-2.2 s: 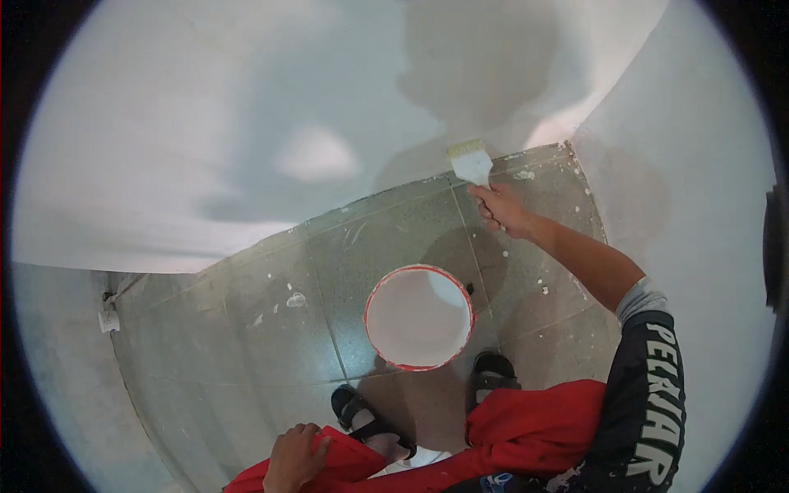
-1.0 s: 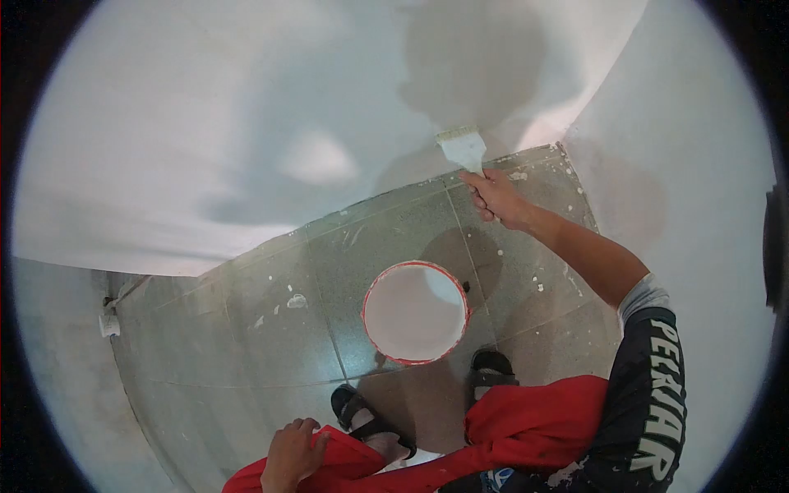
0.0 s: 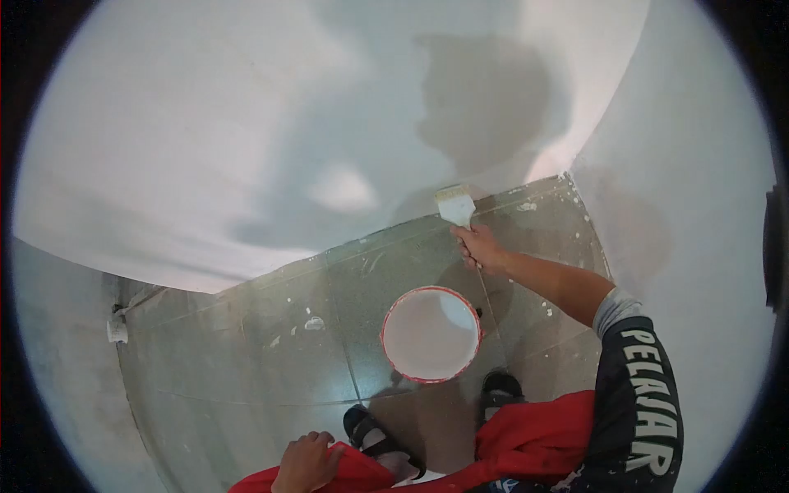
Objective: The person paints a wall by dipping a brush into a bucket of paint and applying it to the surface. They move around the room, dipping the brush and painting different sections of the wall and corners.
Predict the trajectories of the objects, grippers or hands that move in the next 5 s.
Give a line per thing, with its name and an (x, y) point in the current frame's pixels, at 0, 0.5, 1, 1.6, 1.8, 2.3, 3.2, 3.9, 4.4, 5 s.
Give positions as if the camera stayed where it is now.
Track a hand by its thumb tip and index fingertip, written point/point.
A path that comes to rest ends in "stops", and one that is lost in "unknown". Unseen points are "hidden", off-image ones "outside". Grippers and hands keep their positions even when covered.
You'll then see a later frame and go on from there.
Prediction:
wide white paintbrush: (457, 211) (456, 87) (493, 212) (547, 82) (506, 156) (541, 102) (444, 309) (426, 338) (416, 336) (432, 332)
left hand: (342, 447)/(329, 439) (345, 442)/(333, 434) (342, 444)/(330, 437) (356, 428)/(344, 419) (355, 429)/(342, 421) (354, 434)/(340, 427) (360, 417)/(347, 398) (340, 428)/(328, 412) (345, 429)/(333, 413) (355, 420)/(343, 407)
right hand: (451, 225)/(460, 238) (450, 127)/(474, 156) (498, 217)/(500, 232) (564, 87)/(553, 116) (513, 171)/(512, 188) (548, 123)/(547, 149) (475, 308)/(484, 295) (446, 339)/(439, 329) (433, 335)/(430, 326) (461, 329)/(467, 314)

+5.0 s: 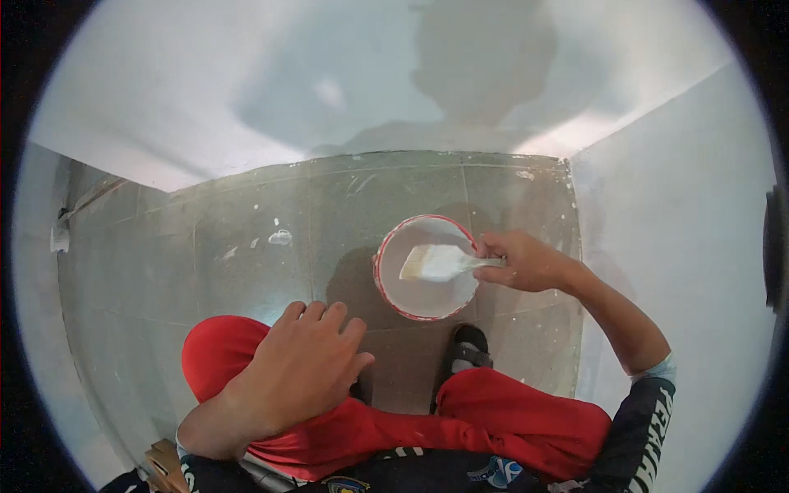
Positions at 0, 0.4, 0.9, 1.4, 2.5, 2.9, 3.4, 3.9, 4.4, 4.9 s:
wide white paintbrush: (446, 263) (483, 260) (511, 219) (515, 165) (504, 139) (514, 101) (511, 100) (509, 112) (471, 154) (502, 97)
left hand: (365, 355)/(348, 337) (374, 351)/(357, 333) (384, 347)/(367, 322) (382, 345)/(365, 320) (368, 345)/(347, 321) stops
right hand: (481, 265)/(486, 252) (515, 259)/(509, 278) (542, 230)/(528, 254) (525, 184)/(515, 197) (512, 152)/(501, 169) (518, 114)/(511, 136) (518, 118)/(507, 137) (510, 122)/(497, 143) (473, 161)/(469, 180) (506, 117)/(487, 138)

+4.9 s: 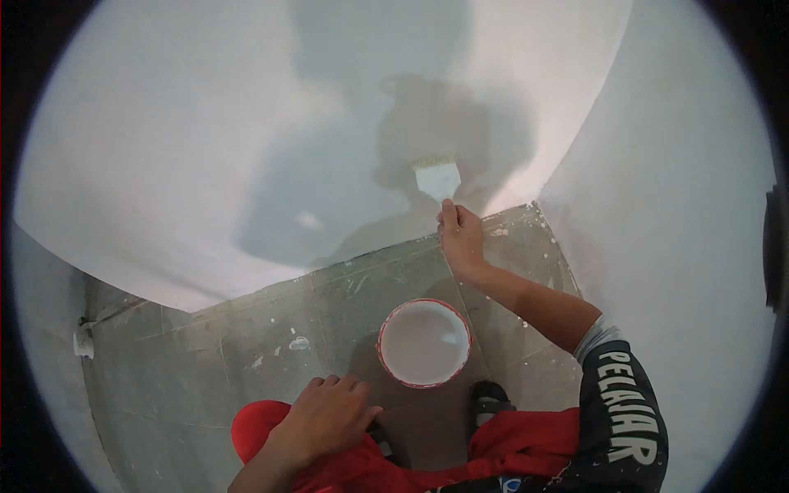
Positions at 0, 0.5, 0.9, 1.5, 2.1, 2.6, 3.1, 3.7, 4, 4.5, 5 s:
wide white paintbrush: (439, 184) (444, 237) (482, 156) (459, 202) (448, 51) (417, 246) (410, 330) (426, 338) (454, 335) (461, 343) (469, 298)
left hand: (377, 409)/(360, 395) (376, 414)/(360, 398) (375, 415)/(360, 400) (380, 412)/(363, 398) (382, 414)/(367, 398) (374, 440)/(374, 420) (375, 454)/(365, 437) (366, 445)/(357, 426) (370, 440)/(359, 421) (395, 430)/(377, 409) (391, 420)/(373, 403)
right hand: (447, 200)/(439, 223) (449, 237)/(446, 254) (492, 162)/(491, 184) (470, 206)/(470, 228) (466, 74)/(457, 94) (448, 249)/(460, 267) (426, 341)/(422, 333) (443, 330)/(445, 326) (484, 322)/(481, 333) (489, 330)/(491, 346) (505, 295)/(500, 309)

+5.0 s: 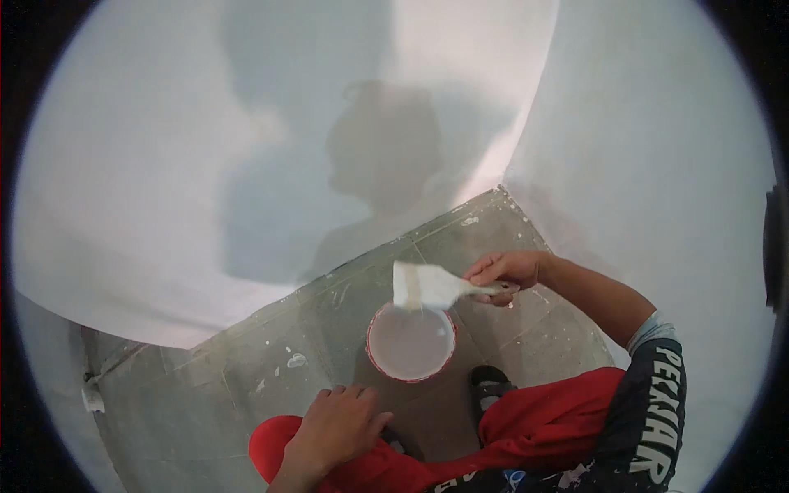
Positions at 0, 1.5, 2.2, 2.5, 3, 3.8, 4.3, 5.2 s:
wide white paintbrush: (439, 287) (475, 202) (475, 138) (469, 195) (493, 59) (495, 35) (477, 229) (474, 214)
left hand: (386, 414)/(367, 401) (353, 432)/(332, 428) (345, 436)/(331, 427) (340, 447)/(324, 437) (354, 418)/(332, 411) (361, 407)/(344, 393) (359, 410)/(345, 392) (369, 408)/(354, 392)
right hand: (473, 278)/(472, 293) (484, 206)/(486, 218) (484, 153)/(482, 165) (475, 202)/(479, 215) (508, 77)/(499, 90) (509, 64)/(501, 78) (487, 233)/(486, 242) (481, 220)/(485, 229)

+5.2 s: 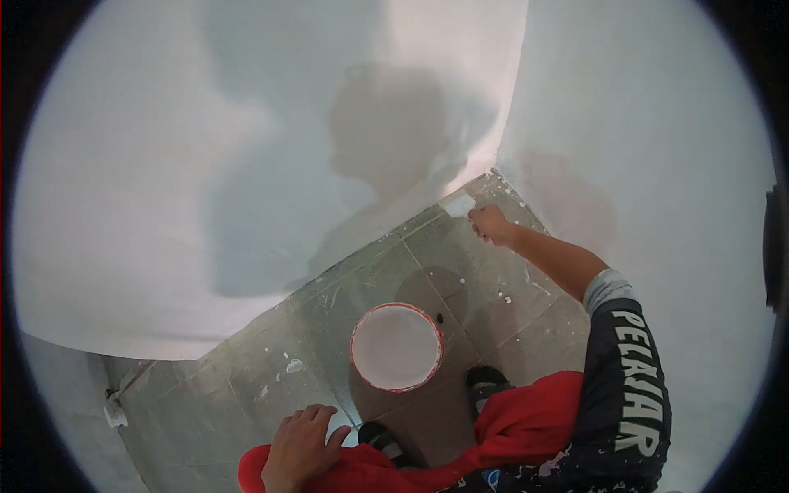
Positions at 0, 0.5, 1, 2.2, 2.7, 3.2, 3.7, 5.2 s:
wide white paintbrush: (461, 206) (464, 185) (459, 199) (415, 266) (392, 342) (388, 356) (378, 354) (406, 274)
left hand: (345, 427)/(333, 410) (346, 424)/(333, 408) (342, 427)/(330, 411) (346, 427)/(332, 409) (340, 433)/(326, 423) (343, 445)/(329, 425) (341, 441)/(327, 427) (318, 469)/(302, 458)
right hand: (470, 212)/(474, 222) (478, 192)/(479, 208) (473, 203)/(473, 217) (437, 269)/(449, 273) (418, 333)/(401, 323) (404, 353)/(388, 344) (402, 352)/(381, 345) (439, 280)/(428, 281)

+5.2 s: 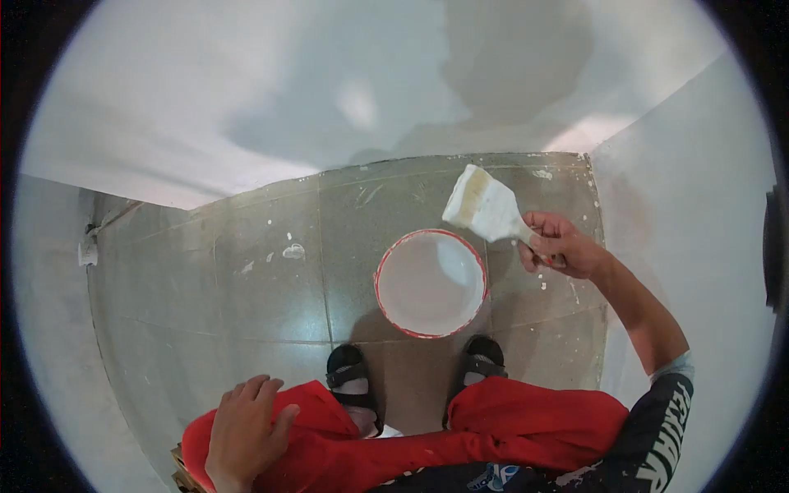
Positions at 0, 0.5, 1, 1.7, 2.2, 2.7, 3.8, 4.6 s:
wide white paintbrush: (498, 213) (471, 175) (469, 169) (466, 172) (467, 170) (467, 169) (480, 168) (505, 159)
right hand: (534, 241)/(515, 234) (471, 195)/(465, 196) (465, 184)/(463, 185) (463, 189)/(462, 195) (465, 186)/(465, 191) (466, 188)/(465, 190) (477, 187)/(478, 187) (504, 175)/(501, 177)

